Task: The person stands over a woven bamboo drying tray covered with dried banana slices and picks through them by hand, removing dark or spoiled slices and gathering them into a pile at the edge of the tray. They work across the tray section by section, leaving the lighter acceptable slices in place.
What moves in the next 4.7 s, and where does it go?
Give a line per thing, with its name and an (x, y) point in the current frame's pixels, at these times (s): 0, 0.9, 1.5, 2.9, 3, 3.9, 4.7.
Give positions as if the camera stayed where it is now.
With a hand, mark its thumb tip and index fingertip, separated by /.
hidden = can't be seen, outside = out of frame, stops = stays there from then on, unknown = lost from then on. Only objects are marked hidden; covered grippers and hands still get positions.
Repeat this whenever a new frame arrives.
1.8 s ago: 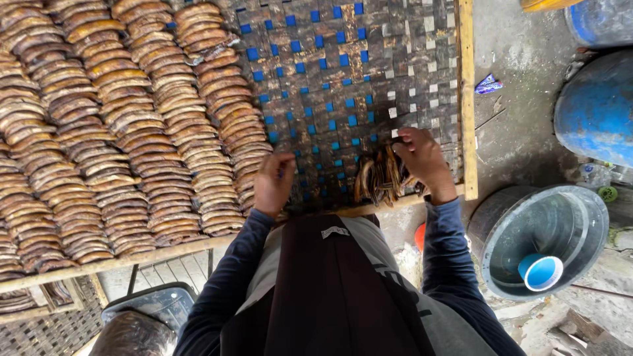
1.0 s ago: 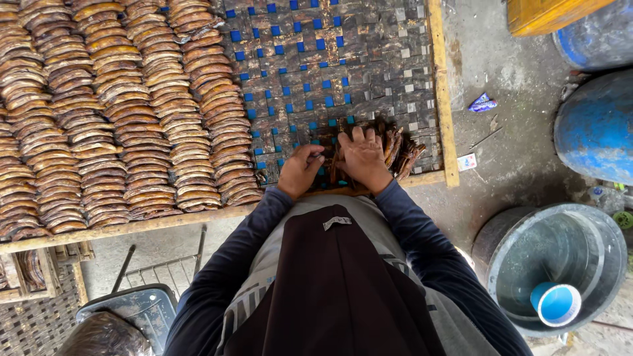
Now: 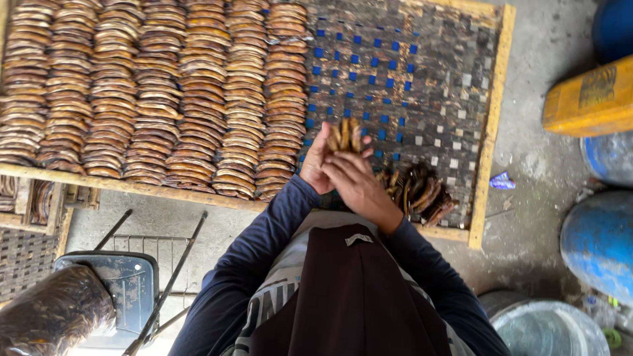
bunch of dried banana slices: (345, 137) (286, 136) (227, 117) (212, 70) (214, 76) (215, 79) (221, 89)
dried banana slice: hidden (309, 131) (267, 2) hidden hidden hidden hidden
dried banana slice: hidden hidden hidden (263, 40) (272, 16) (281, 1) hidden
left hand: (325, 125)/(359, 136) (302, 130)/(312, 127) (249, 128)/(253, 128) (242, 88)/(244, 80) (243, 96)/(243, 87) (251, 101)/(249, 91) (248, 109)/(253, 105)
right hand: (333, 182)/(326, 164) (314, 122)/(311, 111) outside (269, 34)/(268, 30) (279, 14)/(277, 8) (291, 5)/(286, 0) outside

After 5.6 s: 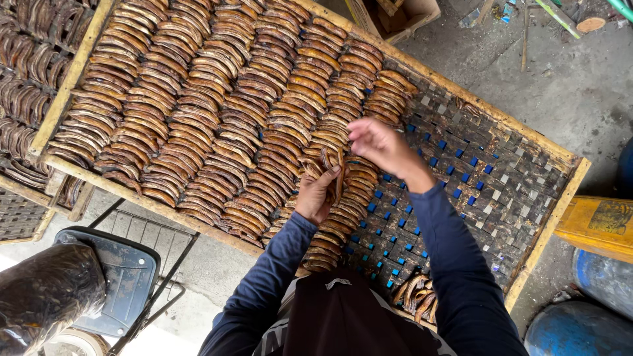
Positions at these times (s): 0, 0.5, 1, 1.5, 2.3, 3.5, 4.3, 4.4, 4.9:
bunch of dried banana slices: (324, 170) (311, 171) (297, 179) (298, 176) (302, 179) (282, 184) (276, 205) (279, 206) (337, 237)
dried banana slice: (339, 176) (386, 130) (400, 63) (391, 58) (394, 63) hidden hidden hidden hidden
dried banana slice: hidden hidden hidden hidden hidden (420, 110) (437, 90) stops
left hand: (336, 169)/(336, 160) (315, 167)/(313, 163) (301, 174)/(299, 170) (303, 173)/(304, 171) (305, 175)/(309, 171) (287, 182)/(286, 173) (282, 205)/(278, 194) (285, 205)/(283, 194) (342, 232)/(346, 224)
right hand: (355, 146)/(350, 131) (389, 120)/(391, 109) (410, 68)/(407, 60) (387, 61)/(383, 48) (402, 63)/(383, 55) (426, 95)/(431, 85) (453, 101)/(454, 91) (438, 127)/(438, 124) (356, 256)/(364, 243)

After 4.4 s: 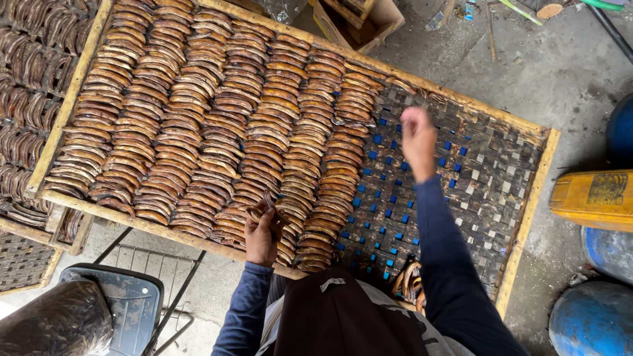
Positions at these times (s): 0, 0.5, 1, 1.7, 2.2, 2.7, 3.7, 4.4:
bunch of dried banana slices: (265, 212) (325, 235) (311, 252) (321, 277) (319, 280) (335, 284) (325, 254) (334, 251)
dried banana slice: hidden hidden (348, 269) (350, 283) hidden hidden hidden hidden
left hand: (270, 209)/(268, 200) (328, 229)/(331, 221) (317, 250)/(318, 241) (318, 262)/(339, 258) (305, 269)/(334, 264) (340, 279)/(336, 269) (335, 257)/(327, 248) (339, 256)/(332, 242)
right hand: (405, 118)/(404, 114) (342, 248)/(347, 234) (359, 269)/(354, 266) (359, 281)/(355, 271) (325, 292)/(330, 280) (347, 305)/(347, 287) (359, 273)/(358, 271) (371, 271)/(368, 271)

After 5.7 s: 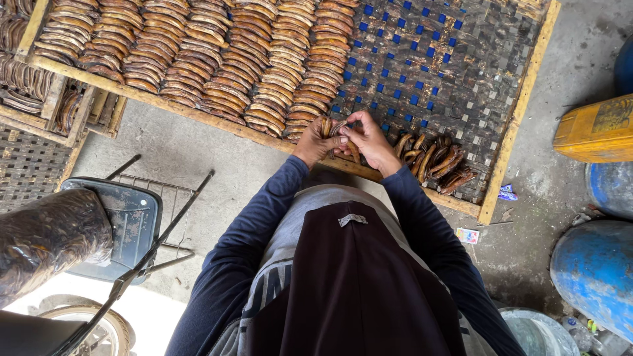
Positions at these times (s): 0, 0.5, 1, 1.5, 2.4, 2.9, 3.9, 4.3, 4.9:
bunch of dried banana slices: (329, 129) (320, 129) (320, 142) (327, 138) (325, 127) (314, 126) hidden hidden hidden
dried banana slice: hidden hidden hidden hidden hidden hidden (331, 122) (350, 116) (345, 126)
left hand: (343, 137)/(337, 127) (329, 136)/(321, 126) (326, 125)/(328, 129) (330, 121)/(332, 121) (336, 132)/(328, 124) (310, 109)/(322, 112) (335, 108)/(329, 102) (340, 105)/(343, 97) (332, 125)/(331, 118)
right hand: (345, 129)/(348, 122) (354, 144)/(355, 140) (356, 137)/(358, 129) (332, 151)/(336, 134) (359, 141)/(361, 138) (355, 135)/(357, 130) (329, 136)/(345, 122) (362, 118)/(365, 113) (355, 133)/(361, 128)

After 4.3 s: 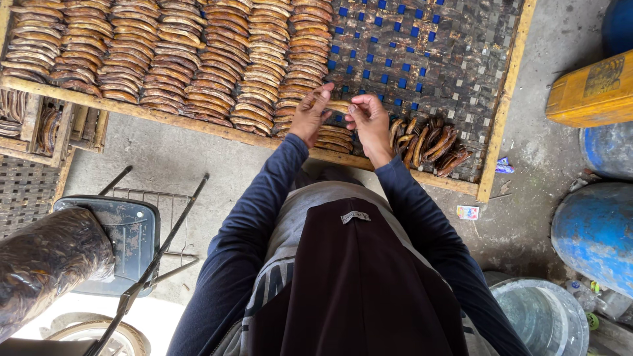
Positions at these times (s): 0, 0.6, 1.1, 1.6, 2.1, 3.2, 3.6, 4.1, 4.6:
bunch of dried banana slices: (399, 136) (399, 136) (399, 136) (403, 141) (404, 101) (307, 99) (285, 97) (294, 94) (317, 103)
dried banana slice: hidden hidden hidden hidden hidden (344, 89) (321, 101) (328, 109) hidden
left hand: (327, 95)/(329, 86) (321, 117)/(320, 110) (315, 113)/(316, 105) (342, 133)/(344, 125) (389, 114)/(388, 105) (310, 89)/(309, 85) (295, 96)/(291, 91) (311, 98)/(310, 94) (307, 86)/(329, 94)
right hand: (351, 106)/(353, 100) (346, 122)/(351, 116) (396, 125)/(388, 115) (402, 150)/(394, 141) (397, 106)/(405, 95) (362, 87)/(366, 82) (333, 100)/(335, 95) (347, 114)/(347, 111) (328, 100)/(326, 90)

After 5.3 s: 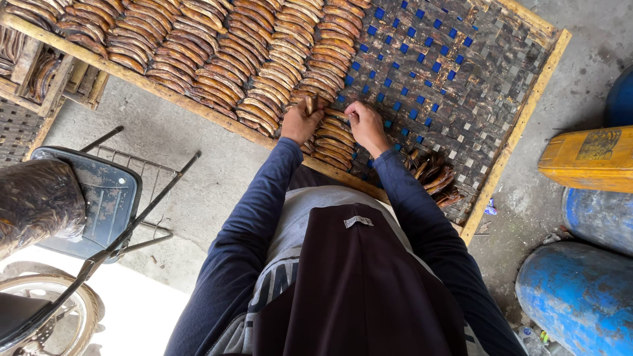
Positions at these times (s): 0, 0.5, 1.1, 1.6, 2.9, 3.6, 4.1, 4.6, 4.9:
bunch of dried banana slices: (310, 106) (317, 108) (313, 97) (327, 101) (327, 88) (323, 93) (318, 96) hidden hidden
left hand: (321, 112)/(318, 106) (328, 117)/(322, 110) (331, 104)/(329, 95) (334, 111)/(324, 104) (335, 95)/(331, 88) (342, 96)/(338, 91) (327, 97)/(326, 93) (338, 107)/(335, 98) (306, 68)/(335, 75)
right hand: (351, 113)/(348, 109) (363, 127)/(359, 122) (353, 112)/(349, 105) (355, 118)/(358, 115) (354, 113)/(357, 103) (367, 105)/(363, 101) (361, 114)/(365, 109) (370, 117)/(373, 115) (354, 110)/(360, 101)

